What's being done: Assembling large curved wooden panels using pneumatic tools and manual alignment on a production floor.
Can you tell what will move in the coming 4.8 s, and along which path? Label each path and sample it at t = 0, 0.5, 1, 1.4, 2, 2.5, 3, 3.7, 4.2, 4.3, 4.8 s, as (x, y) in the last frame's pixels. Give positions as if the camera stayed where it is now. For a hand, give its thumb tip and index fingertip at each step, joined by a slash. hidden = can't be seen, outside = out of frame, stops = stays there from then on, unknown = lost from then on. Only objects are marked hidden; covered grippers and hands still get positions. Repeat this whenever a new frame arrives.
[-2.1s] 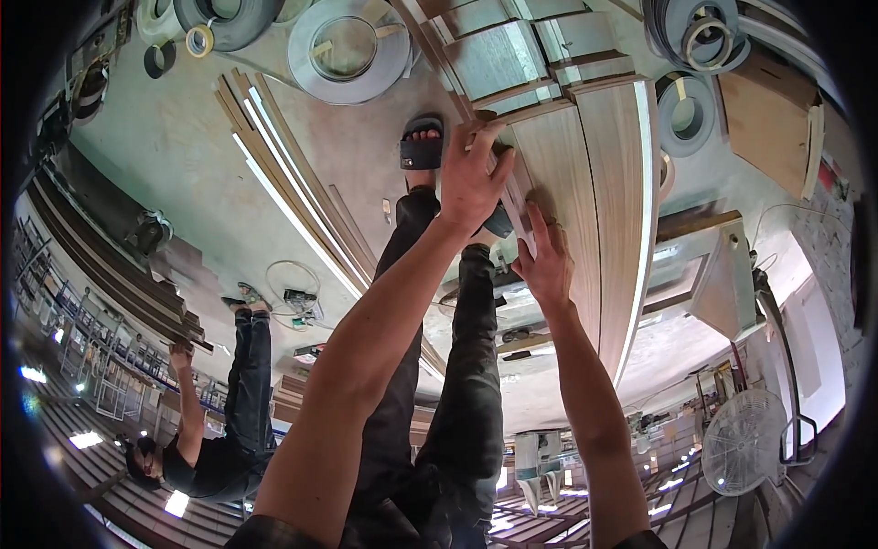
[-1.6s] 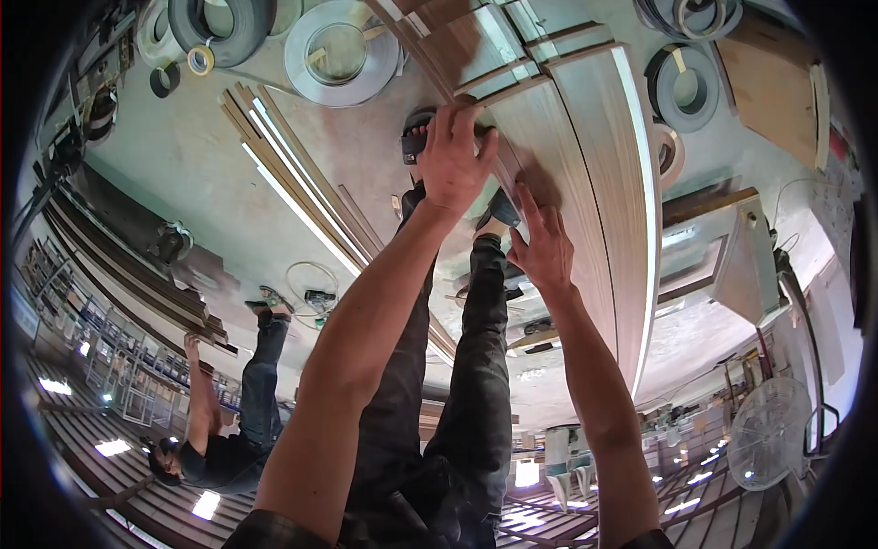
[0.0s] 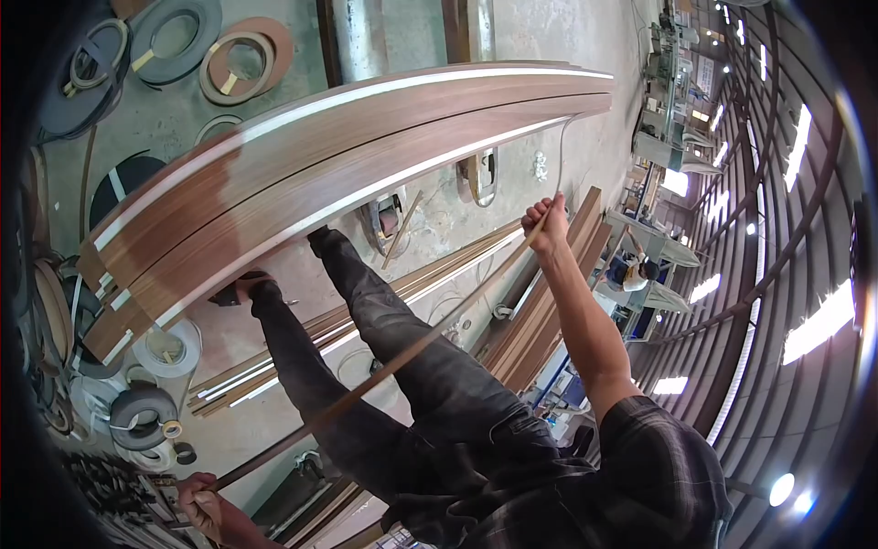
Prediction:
long wood-grain edge banding strip: (431, 334) (473, 366) (419, 325) (377, 291) (470, 338) (323, 244) (311, 225) (297, 222) stops
left hand: (194, 490)/(193, 479) (201, 475)/(203, 465) (180, 485)/(187, 475) (163, 461)/(167, 453) (183, 457)/(188, 445) (173, 365)/(169, 359) (174, 316)/(179, 312) (165, 313)/(160, 310) (169, 312)/(164, 312) stops
right hand: (562, 191)/(547, 204) (622, 216)/(608, 228) (553, 195)/(537, 207) (511, 177)/(500, 187) (622, 205)/(608, 217) (478, 155)/(467, 164) (483, 139)/(476, 147) (466, 133)/(455, 145) stops

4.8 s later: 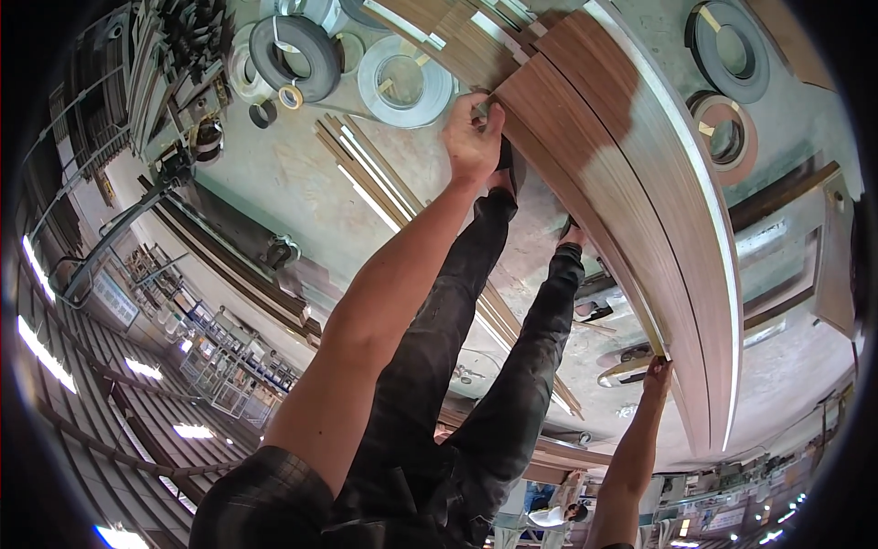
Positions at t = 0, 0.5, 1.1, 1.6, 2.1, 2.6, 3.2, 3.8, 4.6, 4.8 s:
long wood-grain edge banding strip: (604, 242) (604, 238) (605, 235) (612, 261) (591, 231) (602, 243) (620, 273) (636, 304) (657, 343) (658, 342)
left hand: (497, 103)/(483, 96) (498, 104)/(487, 90) (498, 102)/(488, 92) (499, 102)/(487, 91) (508, 108)/(484, 98) (518, 110)/(510, 124) (537, 148)/(523, 155) (595, 221)/(572, 215) (592, 322)/(629, 305) (590, 324)/(628, 314)
right hand: (674, 356)/(665, 353) (676, 359)/(665, 354) (674, 349)/(664, 344) (560, 262)/(572, 228) (545, 243)/(562, 194) (547, 239)/(567, 189) (554, 242)/(583, 211) (611, 269)/(614, 266) (625, 327)/(657, 330) (627, 323)/(659, 329)

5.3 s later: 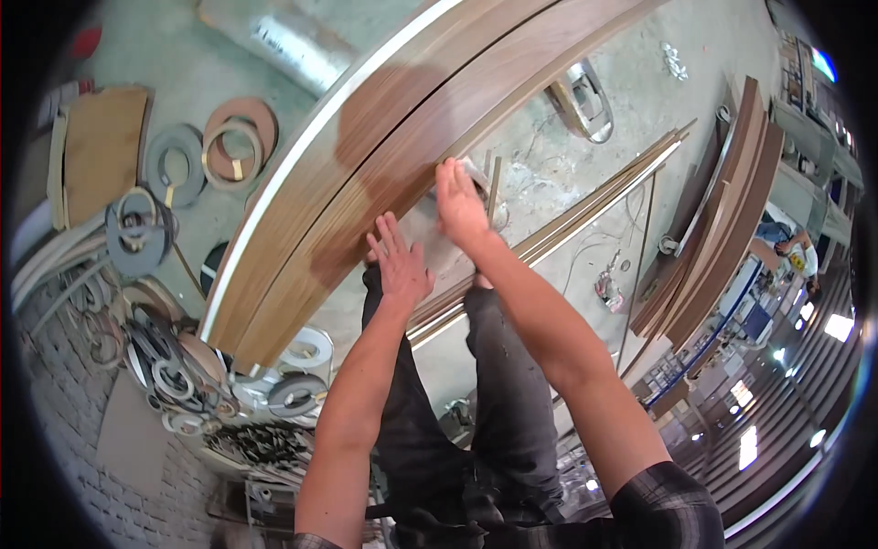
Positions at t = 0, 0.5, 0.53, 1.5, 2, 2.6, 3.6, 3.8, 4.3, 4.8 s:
long wood-grain edge banding strip: (473, 135) (432, 146) (424, 152) (493, 77) (509, 94) (576, 48) (548, 33) (579, 18) outside outside
left hand: (427, 270)/(410, 249) (417, 261)/(399, 239) (411, 257)/(392, 237) (580, 84)/(547, 66) (605, 36)/(607, 22) (607, 43)/(608, 26) (658, 13)/outside (660, 15)/(655, 6) outside outside
right hand: (440, 214)/(445, 164) (488, 105)/(495, 101) (479, 105)/(483, 102) (591, 71)/(589, 45) (576, 91)/(565, 68) (625, 16)/(626, 25) (635, 26)/(630, 22) (673, 4)/outside outside (685, 3)/outside

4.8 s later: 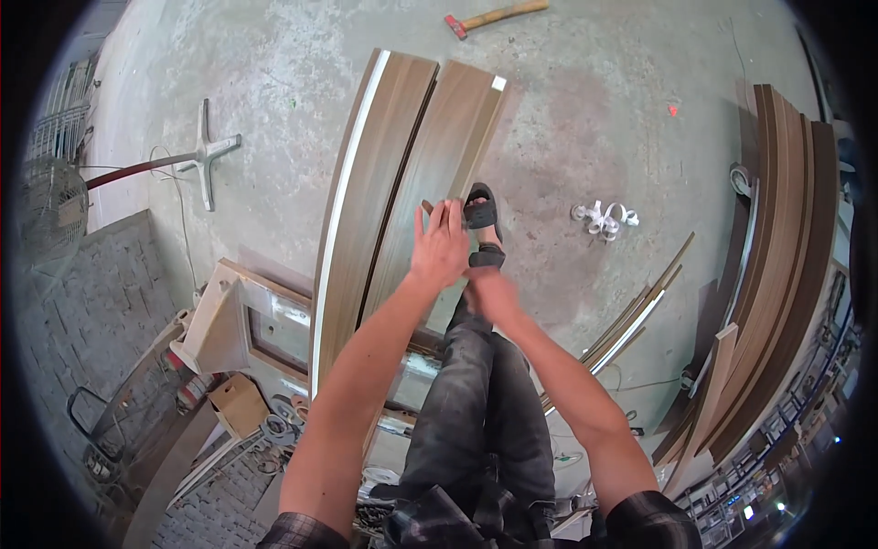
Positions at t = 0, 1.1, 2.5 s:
long wood-grain edge banding strip: (409, 281) (411, 314) (425, 314)
left hand: (466, 237)/(458, 204) (466, 203)/(462, 184) (604, 320)/(582, 318)
right hand: (470, 284)/(468, 269) (501, 120)/(510, 115) (617, 138)/(615, 141)

